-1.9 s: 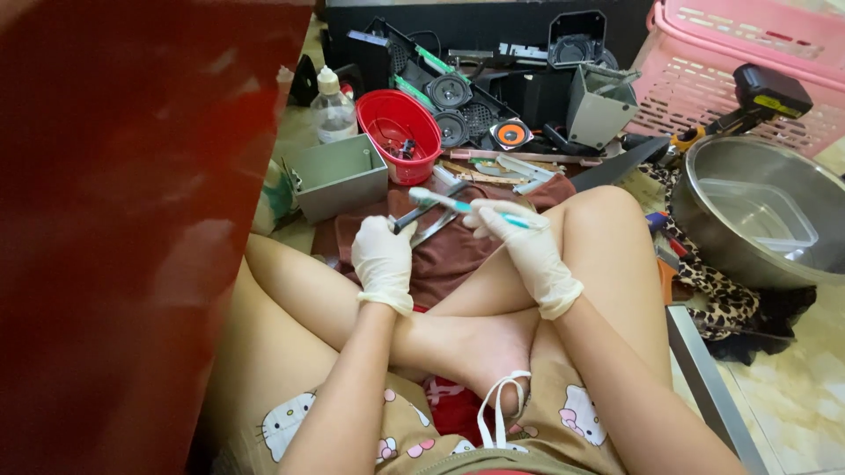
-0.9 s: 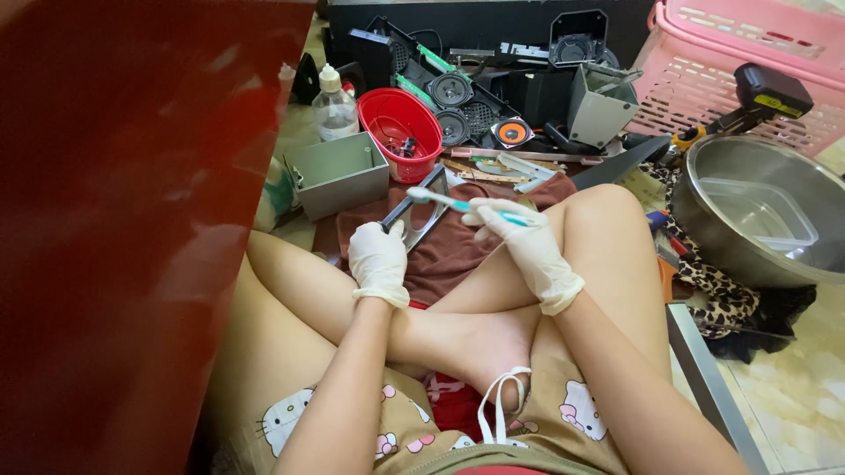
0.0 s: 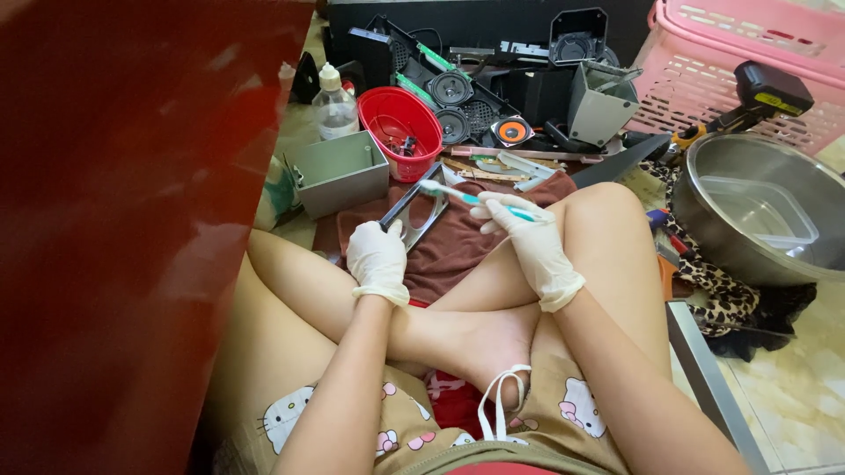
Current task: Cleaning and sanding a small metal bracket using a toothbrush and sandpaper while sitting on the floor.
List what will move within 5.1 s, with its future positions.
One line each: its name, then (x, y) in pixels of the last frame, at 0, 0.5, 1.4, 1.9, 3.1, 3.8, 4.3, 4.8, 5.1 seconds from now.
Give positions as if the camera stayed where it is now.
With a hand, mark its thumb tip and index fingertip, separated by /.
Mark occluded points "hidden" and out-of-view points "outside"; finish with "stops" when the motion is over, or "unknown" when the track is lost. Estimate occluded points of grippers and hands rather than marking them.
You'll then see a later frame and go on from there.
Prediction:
teal and white toothbrush: (477, 202) (483, 196) (490, 188) (453, 218) (450, 220) (451, 217) (471, 202) (488, 193) (490, 192)
right hand: (488, 204)/(484, 190) (490, 202)/(487, 186) (500, 196)/(496, 184) (459, 223)/(457, 211) (454, 225)/(453, 208) (457, 221)/(454, 206) (477, 210)/(475, 193) (496, 202)/(491, 186) (500, 201)/(497, 187)

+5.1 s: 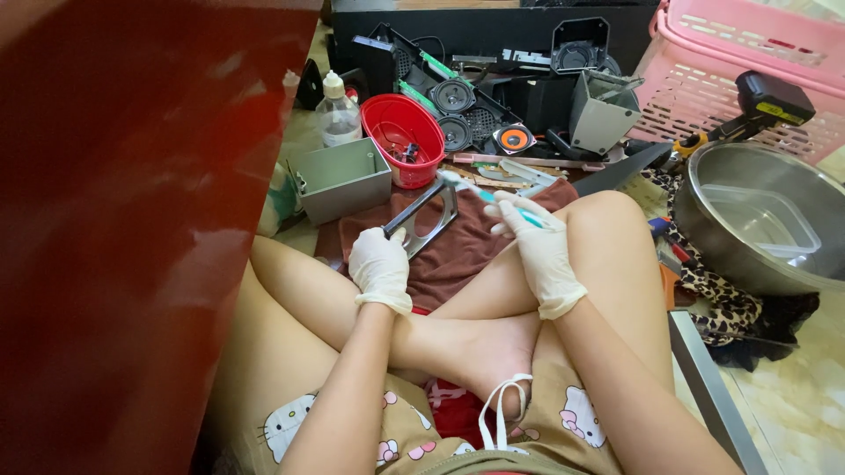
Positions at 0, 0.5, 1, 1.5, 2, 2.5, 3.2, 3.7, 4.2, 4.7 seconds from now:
teal and white toothbrush: (491, 199) (497, 196) (500, 191) (496, 195) (493, 196) (495, 197) (492, 198) (489, 205) (478, 211) (454, 228)
right hand: (501, 208)/(498, 194) (505, 204)/(501, 191) (507, 198)/(507, 187) (505, 202)/(501, 189) (504, 203)/(501, 192) (505, 203)/(501, 191) (506, 207)/(499, 194) (494, 209)/(493, 198) (481, 215)/(481, 201) (466, 234)/(460, 221)

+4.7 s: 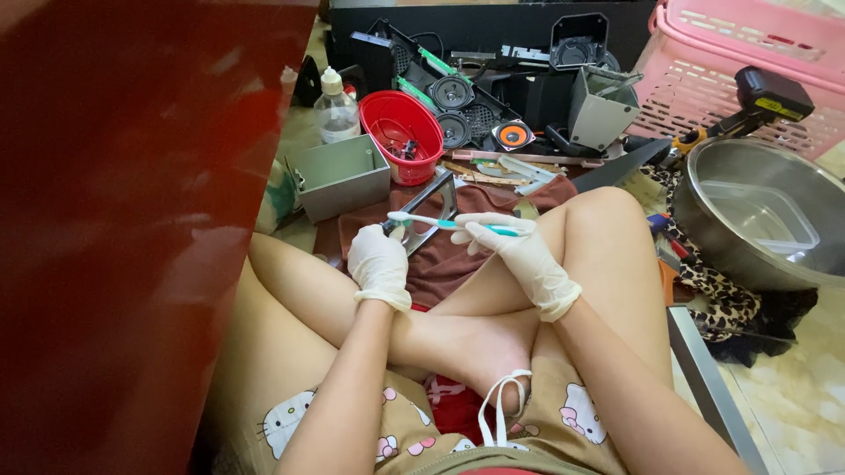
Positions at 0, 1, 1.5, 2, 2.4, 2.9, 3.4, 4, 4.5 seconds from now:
teal and white toothbrush: (453, 224) (466, 212) (464, 212) (468, 209) (469, 207) (470, 207) (468, 210) (471, 216) (472, 216)
right hand: (465, 230)/(459, 217) (481, 219)/(472, 206) (476, 219)/(469, 203) (480, 216)/(475, 198) (479, 216)/(475, 198) (480, 216)/(475, 198) (482, 218)/(475, 201) (488, 212)/(477, 204) (493, 210)/(479, 204)

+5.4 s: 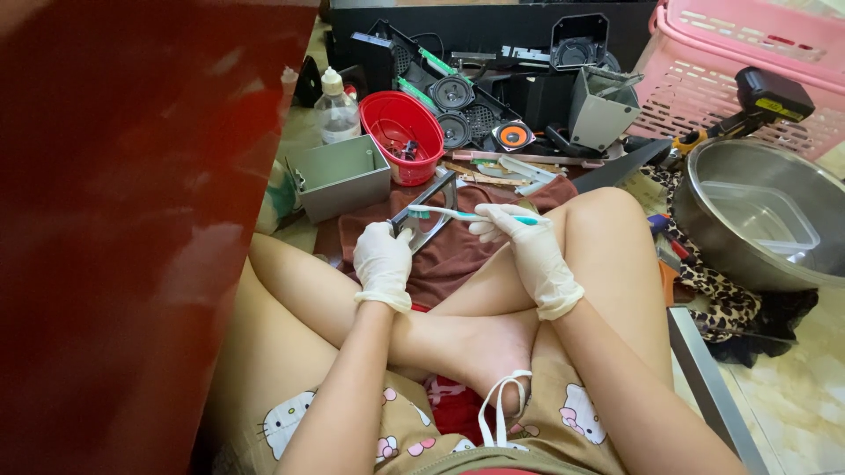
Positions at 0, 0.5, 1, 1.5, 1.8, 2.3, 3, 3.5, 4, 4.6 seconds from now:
gray rectangular bracket with round holes: (424, 214) (439, 203) (427, 230) stops
left hand: (410, 231)/(399, 235) (408, 218)/(406, 227) (380, 221)/(390, 235) (377, 222)/(391, 234) (379, 223)/(390, 235) (380, 224)/(391, 235) stops
right hand: (491, 214)/(477, 207) (492, 212)/(479, 205) (477, 222)/(467, 216) (479, 226)/(469, 222) (480, 224)/(469, 224) (476, 220)/(471, 221) (490, 207)/(478, 221) (479, 202)/(478, 218) (490, 200)/(479, 219) (493, 203)/(482, 221)

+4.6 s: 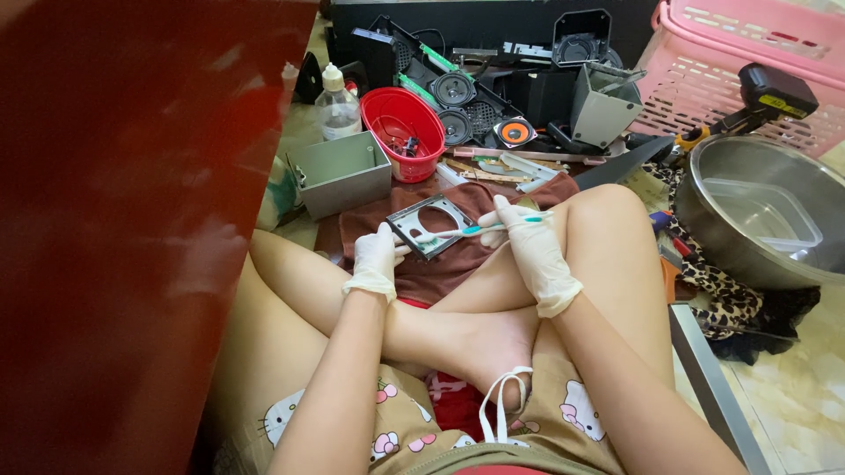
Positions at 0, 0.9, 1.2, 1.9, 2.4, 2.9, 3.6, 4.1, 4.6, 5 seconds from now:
teal and white toothbrush: (481, 230) (482, 228) (470, 224) (484, 229) (481, 230) (467, 223) (461, 223) (458, 223) (459, 222) (466, 222)
right hand: (494, 200)/(483, 218) (503, 198)/(485, 215) (480, 205)/(474, 215) (504, 198)/(490, 215) (492, 197)/(484, 215) (478, 198)/(472, 217) (472, 210)/(468, 214) (467, 214)/(459, 214) (471, 209)/(458, 210) (476, 198)/(469, 214)

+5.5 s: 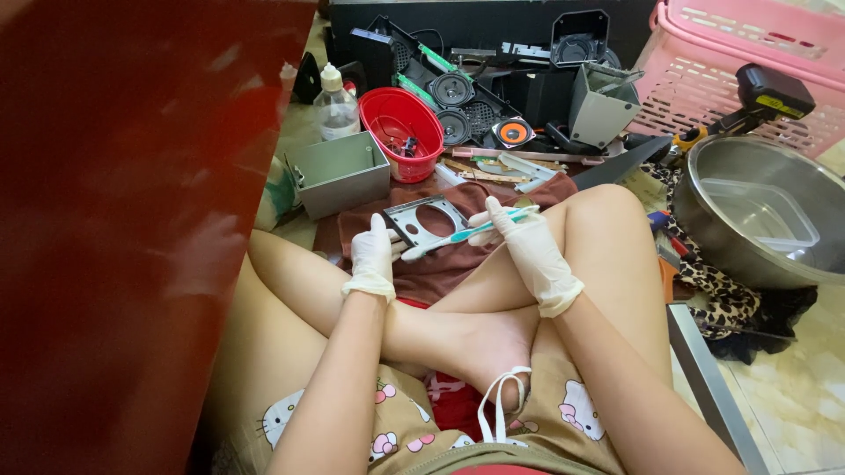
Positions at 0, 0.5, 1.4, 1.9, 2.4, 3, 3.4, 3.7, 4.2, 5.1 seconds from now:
teal and white toothbrush: (467, 234) (468, 225) (466, 232) (469, 218) (472, 221) (473, 224) (483, 213) (487, 212) (482, 217) (482, 217)
gray rectangular bracket with round holes: (425, 226) (425, 227) (433, 235) (414, 200) (423, 204) (412, 198) (414, 200) (416, 201) (400, 196) (422, 200)
left hand: (377, 213)/(394, 229) (375, 215)/(394, 232) (393, 209)/(403, 236) (396, 219)/(391, 234) (397, 218)/(395, 231) (385, 223)/(389, 232) (386, 224)/(392, 232) (387, 224)/(393, 230) (382, 231)/(396, 237) (398, 241)/(411, 238)
right hand: (466, 201)/(472, 218) (469, 200)/(473, 219) (471, 206)/(473, 213) (492, 199)/(478, 207) (481, 200)/(479, 204) (492, 199)/(483, 204) (514, 192)/(493, 202) (523, 189)/(500, 198) (511, 193)/(494, 201) (522, 186)/(497, 199)

